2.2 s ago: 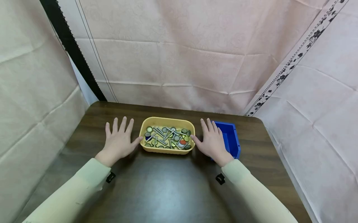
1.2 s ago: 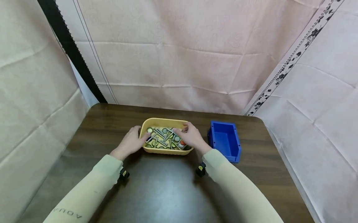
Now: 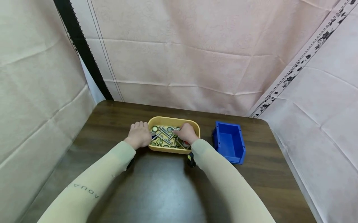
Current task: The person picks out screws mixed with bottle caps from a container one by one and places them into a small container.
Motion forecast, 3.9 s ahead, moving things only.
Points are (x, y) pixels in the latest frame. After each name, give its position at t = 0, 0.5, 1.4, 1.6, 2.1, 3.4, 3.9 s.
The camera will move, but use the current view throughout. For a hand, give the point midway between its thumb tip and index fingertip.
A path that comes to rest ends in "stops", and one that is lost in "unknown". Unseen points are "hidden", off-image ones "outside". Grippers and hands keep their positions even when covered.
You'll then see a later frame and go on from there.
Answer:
long silver screw: hidden hidden (176, 134) (177, 133) (180, 127) (224, 129) (224, 136)
right hand: (177, 133) (176, 132) (175, 132) (175, 129) (180, 124) (223, 126) (223, 134)

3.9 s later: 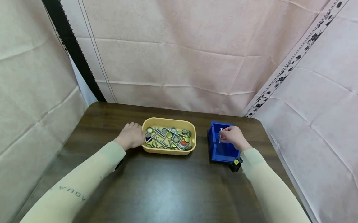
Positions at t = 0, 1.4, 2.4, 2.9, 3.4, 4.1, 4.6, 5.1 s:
right hand: (219, 134) (219, 140) (203, 117) (177, 124) (168, 129) stops

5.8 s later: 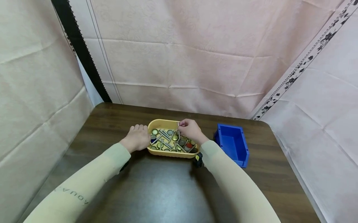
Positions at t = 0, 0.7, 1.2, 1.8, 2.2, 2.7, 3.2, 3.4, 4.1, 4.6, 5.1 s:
long silver screw: (179, 130) (185, 128) (210, 125) (227, 131) (227, 142) (226, 146) (232, 151) stops
right hand: (177, 127) (183, 124) (208, 121) (225, 127) (224, 138) (222, 141) (223, 132) (220, 127) (183, 127) (181, 135) (184, 136)

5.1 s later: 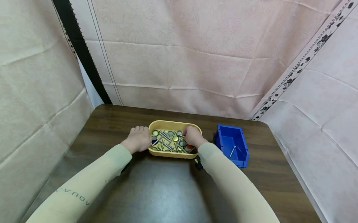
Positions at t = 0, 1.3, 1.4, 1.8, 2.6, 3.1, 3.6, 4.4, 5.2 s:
long silver screw: hidden (183, 130) (183, 130) (184, 130) (202, 129) (227, 131) (227, 135) (224, 142) hidden
right hand: (185, 136) (181, 131) (181, 130) (182, 131) (200, 129) (224, 131) (225, 133) (222, 144) (223, 143)

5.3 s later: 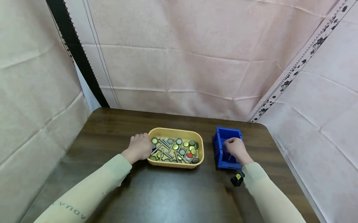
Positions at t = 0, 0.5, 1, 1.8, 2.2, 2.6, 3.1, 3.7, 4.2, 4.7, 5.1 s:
long silver screw: (186, 153) (186, 153) hidden hidden hidden hidden (181, 150) (182, 147) (182, 142) (187, 135) (197, 132)
right hand: (224, 143) (210, 131) (183, 143) (178, 154) (178, 157) (179, 158) (181, 157) (181, 145) (181, 139) (184, 131) (195, 128)

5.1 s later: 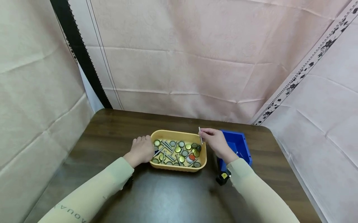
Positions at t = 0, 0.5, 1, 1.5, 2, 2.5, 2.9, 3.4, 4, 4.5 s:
long silver screw: (200, 135) (224, 133) (229, 141) (226, 148) (226, 151) hidden hidden hidden hidden hidden
right hand: (198, 131) (222, 130) (227, 137) (225, 145) (224, 147) (226, 141) (212, 134) (183, 147) (177, 159) (176, 162)

